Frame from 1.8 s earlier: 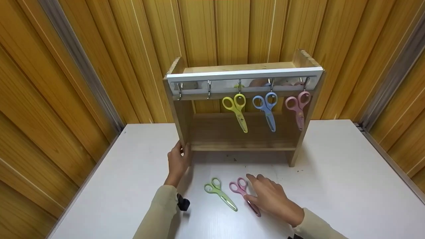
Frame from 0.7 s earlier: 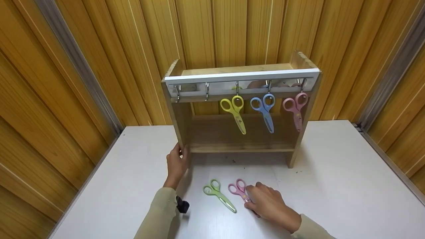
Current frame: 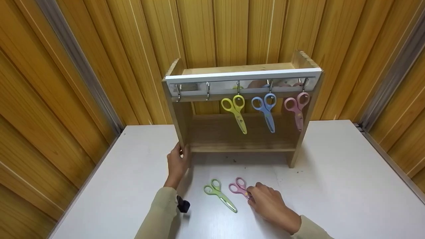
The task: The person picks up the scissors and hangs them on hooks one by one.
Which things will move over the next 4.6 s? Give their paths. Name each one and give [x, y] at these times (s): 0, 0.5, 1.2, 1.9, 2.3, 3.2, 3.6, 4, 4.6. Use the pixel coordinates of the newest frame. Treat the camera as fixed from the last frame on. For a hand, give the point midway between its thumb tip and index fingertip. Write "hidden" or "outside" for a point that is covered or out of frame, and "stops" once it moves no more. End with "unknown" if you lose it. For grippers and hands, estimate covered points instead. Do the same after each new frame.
pink scissors: [245, 193] [245, 193] [247, 191] [247, 190] [247, 191] [243, 172] [238, 162] [229, 150] [216, 131]
right hand: [252, 202] [253, 201] [255, 200] [255, 199] [257, 198] [254, 178] [248, 169] [237, 156] [224, 140]

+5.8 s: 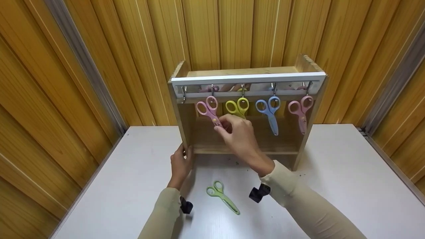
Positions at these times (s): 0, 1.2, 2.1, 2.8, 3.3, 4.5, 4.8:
right hand: [219, 127] [220, 130] [219, 132] [220, 133] [220, 134] [231, 189] [231, 201]

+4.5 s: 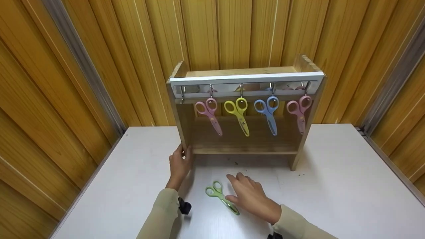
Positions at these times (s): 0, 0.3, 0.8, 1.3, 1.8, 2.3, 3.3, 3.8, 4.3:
green scissors: [221, 197] [221, 197] [222, 195] [223, 193] [218, 166] [195, 139] [185, 119] stops
right hand: [230, 189] [230, 201] [233, 205] [236, 203] [229, 176] [207, 151] [194, 134] stops

